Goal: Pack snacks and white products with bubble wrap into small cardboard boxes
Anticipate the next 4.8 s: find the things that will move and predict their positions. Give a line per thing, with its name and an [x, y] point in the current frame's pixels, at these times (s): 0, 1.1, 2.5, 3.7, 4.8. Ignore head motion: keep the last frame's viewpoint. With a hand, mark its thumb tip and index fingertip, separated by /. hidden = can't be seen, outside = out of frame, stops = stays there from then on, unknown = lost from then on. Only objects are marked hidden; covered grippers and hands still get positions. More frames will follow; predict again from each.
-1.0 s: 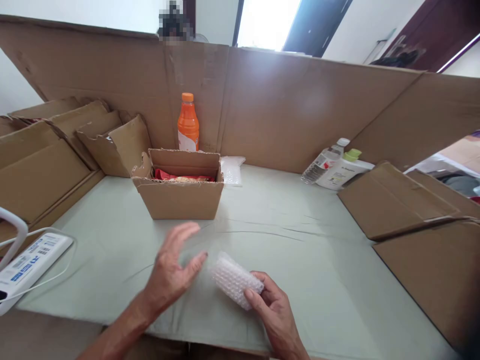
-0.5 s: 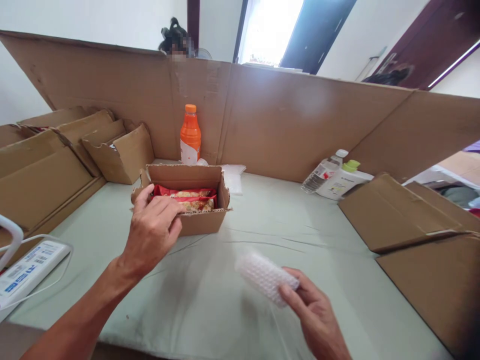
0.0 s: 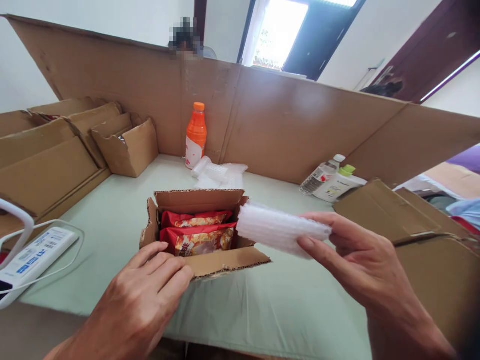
bubble wrap piece: [281, 230] [226, 238] [219, 243] [265, 276] hidden
small cardboard box with red snack bags: [201, 238] [197, 233] [197, 228] [245, 248] [353, 222]
left hand: [175, 276]/[195, 271] [168, 277]/[184, 275] [146, 267]/[126, 236] [213, 264]/[202, 262] [336, 241]/[322, 214]
right hand: [299, 236]/[294, 224] [237, 233]/[232, 234] [264, 253]/[262, 240] [287, 307]/[300, 249] [341, 257]/[369, 253]

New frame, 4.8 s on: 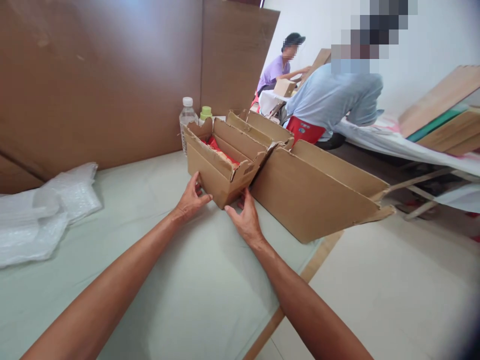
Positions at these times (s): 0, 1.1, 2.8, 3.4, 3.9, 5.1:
bubble wrap piece: [26, 212] [26, 212] [26, 212] [26, 212] [26, 212] [15, 187]
left hand: [214, 195]/[200, 170] [223, 239]/[221, 218] unknown
right hand: [226, 206]/[243, 185] [231, 204]/[228, 201] unknown

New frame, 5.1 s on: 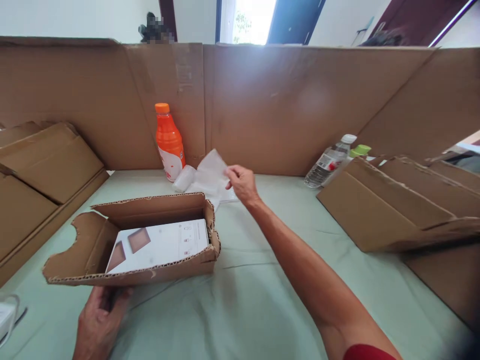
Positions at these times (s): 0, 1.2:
small cardboard box with white product: [139, 243] [146, 250]
bubble wrap piece: [213, 175] [234, 303]
left hand: [129, 285]/[120, 273] outside/[216, 318]
right hand: [225, 171]/[221, 177] outside

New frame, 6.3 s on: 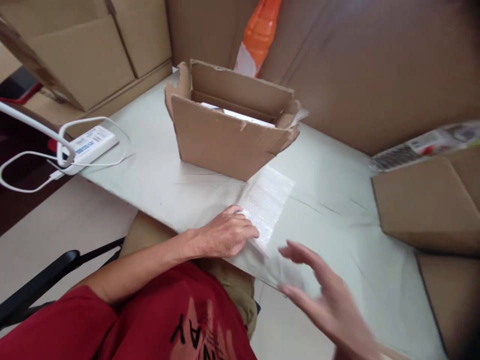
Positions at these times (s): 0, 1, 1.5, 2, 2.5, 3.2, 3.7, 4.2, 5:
small cardboard box with white product: [229, 125] [229, 125] [229, 125] [229, 125] [229, 125] [229, 125] [229, 125] [229, 125] [234, 134]
bubble wrap piece: [264, 205] [271, 206] [264, 219] [261, 216] [255, 230] [250, 239] [247, 229] [317, 87] [186, 95]
left hand: [243, 234]/[254, 239] [246, 212]/[255, 201] [241, 231]/[258, 218] [241, 233]/[257, 219] [241, 220]/[246, 207] [253, 238]/[242, 207] [246, 227]/[240, 201] [180, 122]/[150, 76] [192, 151]/[183, 125]

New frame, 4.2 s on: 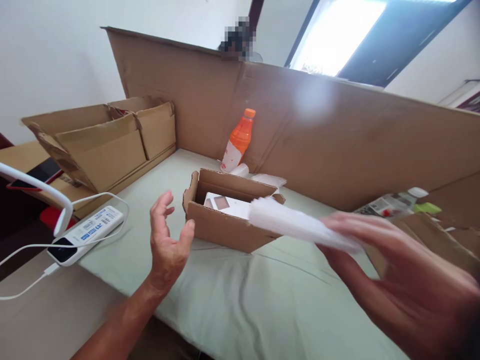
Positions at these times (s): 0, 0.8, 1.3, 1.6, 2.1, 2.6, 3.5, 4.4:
small cardboard box with white product: [233, 213] [231, 216] [231, 214] [233, 214] [230, 212] [231, 214] [229, 212] [292, 262]
bubble wrap piece: [296, 224] [195, 197] [199, 194] [200, 189] [198, 203] [199, 198] [195, 203] [257, 239]
left hand: [191, 220]/[171, 192] [196, 232]/[188, 209] [195, 231]/[188, 209] [195, 231]/[188, 208] [193, 232]/[188, 209] [194, 230]/[188, 213] [197, 228]/[189, 214] unknown
right hand: [326, 243]/[323, 228] [199, 188]/[194, 198] [208, 190]/[196, 193] [213, 186]/[207, 190] [206, 202]/[192, 203] [211, 200]/[197, 197] [258, 246]/[260, 235] [319, 350]/[342, 294]

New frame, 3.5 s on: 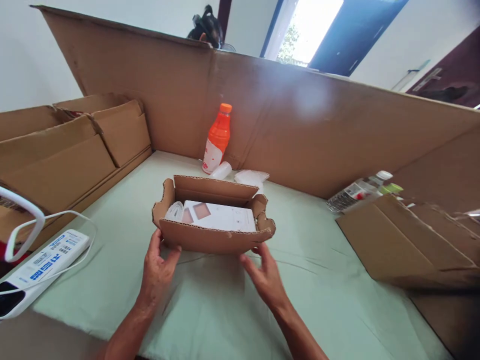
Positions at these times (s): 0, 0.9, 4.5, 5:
small cardboard box with white product: [212, 218] [257, 254] [457, 341] [457, 341]
bubble wrap piece: [175, 212] [245, 243] hidden hidden
torn cardboard box with red snack packets: [49, 165] hidden [166, 229] hidden
right hand: [246, 250]/[248, 237] [313, 350]/[330, 285] [259, 220]/[251, 216] [246, 205]/[241, 204]

